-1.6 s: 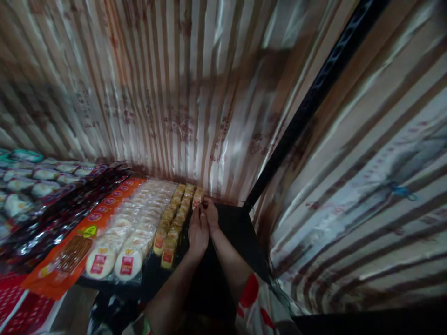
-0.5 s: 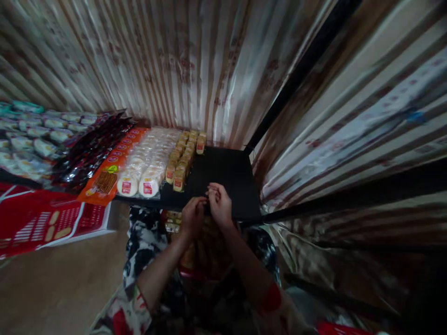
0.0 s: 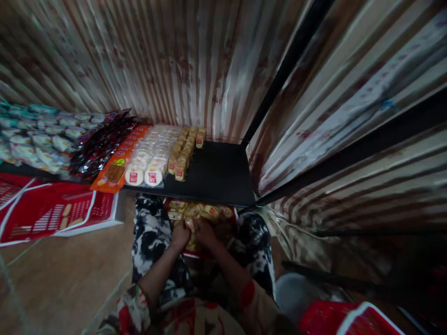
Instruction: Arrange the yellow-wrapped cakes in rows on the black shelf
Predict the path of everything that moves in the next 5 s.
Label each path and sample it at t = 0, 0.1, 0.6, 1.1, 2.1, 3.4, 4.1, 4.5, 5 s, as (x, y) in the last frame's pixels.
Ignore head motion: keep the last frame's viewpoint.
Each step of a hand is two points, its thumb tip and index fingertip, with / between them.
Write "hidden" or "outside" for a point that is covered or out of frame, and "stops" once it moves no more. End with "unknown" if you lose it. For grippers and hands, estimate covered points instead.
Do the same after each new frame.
yellow-wrapped cake: (190, 223) (191, 224) (195, 217) (200, 195) (201, 144) stops
left hand: (186, 228)/(187, 222) (186, 228)/(187, 221) (189, 216)/(191, 210) (193, 202)/(196, 194) (201, 151)/(202, 148) (201, 166)/(203, 163) (196, 178)/(201, 175) (195, 211)/(202, 208) (203, 225)/(206, 213)
right hand: (196, 227)/(191, 224) (196, 227)/(192, 222) (198, 219)/(197, 214) (201, 201)/(202, 192) (203, 148)/(203, 146) (203, 156)/(201, 147) (205, 162)/(203, 157) (206, 207)/(202, 204) (216, 223)/(213, 217)

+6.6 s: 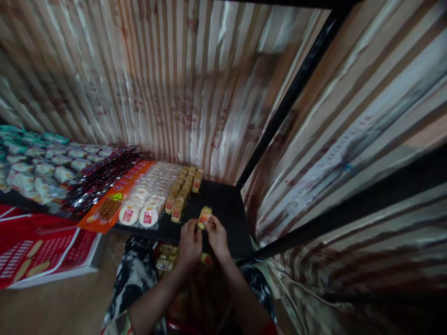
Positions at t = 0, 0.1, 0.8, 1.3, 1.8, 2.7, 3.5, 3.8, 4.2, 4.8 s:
yellow-wrapped cake: (204, 218) (204, 211) (196, 188) stops
yellow-wrapped cake: hidden hidden hidden hidden hidden hidden (189, 255) (193, 243) (199, 214) (195, 194)
left hand: (198, 230)/(199, 221) (199, 227)/(200, 217) (198, 201)/(195, 195) (197, 200)/(195, 194) (196, 202)/(196, 197) (175, 305)/(181, 295) (187, 264)/(190, 257) (191, 249)/(191, 238) (198, 227)/(197, 218) (199, 208)/(197, 200)
right hand: (205, 221)/(205, 215) (204, 215)/(204, 210) (198, 193)/(198, 189) (198, 193)/(199, 188) (198, 197)/(201, 190) (184, 293)/(179, 292) (192, 270)/(191, 258) (195, 254)/(195, 245) (201, 221)/(201, 216) (198, 199)/(198, 195)

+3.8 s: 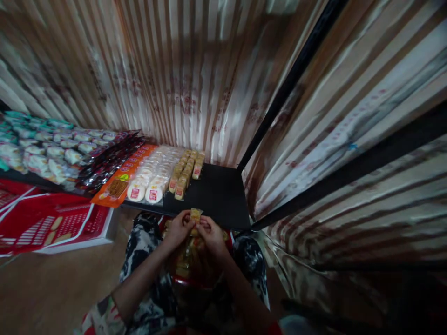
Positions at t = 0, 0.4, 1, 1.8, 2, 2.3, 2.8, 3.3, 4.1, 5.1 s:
yellow-wrapped cake: (196, 217) (201, 190) (197, 172) stops
yellow-wrapped cake: hidden hidden hidden hidden hidden hidden hidden (195, 256) (194, 225) (198, 185)
left hand: (194, 221)/(194, 213) (199, 203)/(199, 195) (201, 187)/(199, 180) (199, 185)/(200, 180) (199, 188)/(199, 184) (197, 200)/(201, 197) (191, 251)/(196, 249) (189, 262)/(192, 254) unknown
right hand: (197, 224)/(197, 218) (203, 198)/(203, 194) (200, 179)/(200, 176) (201, 183)/(199, 179) (200, 187)/(199, 183) (201, 199)/(197, 195) (198, 248)/(195, 245) (202, 259)/(196, 251) (200, 230)/(202, 221) (200, 186)/(201, 179)

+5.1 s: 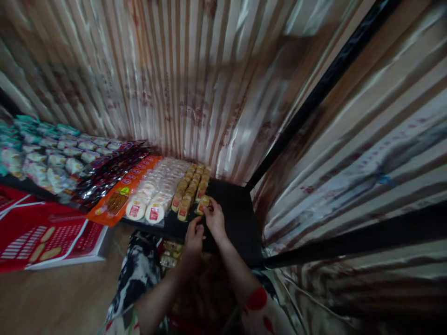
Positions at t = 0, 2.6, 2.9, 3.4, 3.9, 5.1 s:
yellow-wrapped cake: (203, 205) (198, 196) stops
yellow-wrapped cake: hidden (207, 259) (205, 258) (201, 264) (213, 252) (197, 204)
right hand: (205, 207)/(207, 199) (216, 269)/(211, 261) (213, 267)/(208, 259) (211, 273)/(213, 260) (214, 261)/(221, 243) (200, 208)/(202, 201)

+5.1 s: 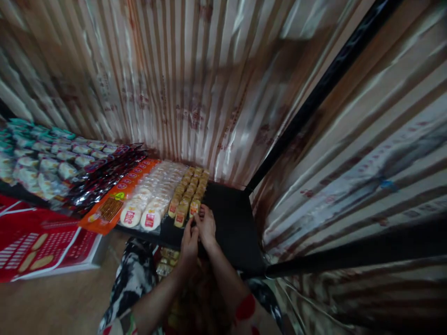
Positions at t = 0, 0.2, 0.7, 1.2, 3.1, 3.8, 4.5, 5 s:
yellow-wrapped cake: hidden hidden hidden hidden (191, 278) (222, 204) (217, 183) (215, 180)
left hand: (196, 227)/(194, 219) (196, 226)/(194, 217) (196, 227)/(195, 218) (196, 277)/(203, 273) unknown
right hand: (197, 214)/(199, 206) (197, 214)/(200, 206) (199, 218)/(198, 211) (203, 268)/(199, 262) (202, 282)/(204, 268) (223, 207)/(225, 200) (218, 185)/(218, 183) (217, 184)/(217, 182)

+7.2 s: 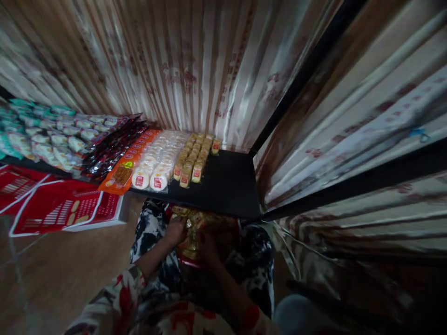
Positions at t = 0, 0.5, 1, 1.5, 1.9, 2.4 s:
yellow-wrapped cake: hidden (193, 229) (199, 217) (217, 196) (223, 168) (217, 153)
left hand: (186, 230)/(188, 221) (193, 223)/(194, 224) (196, 211)/(197, 214) (210, 198)/(213, 199) (219, 187)/(221, 185) (219, 164)/(217, 160)
right hand: (200, 235)/(196, 230) (199, 236)/(197, 224) (207, 223)/(206, 217) (223, 199)/(221, 194) (227, 169)/(229, 166) (220, 151)/(221, 149)

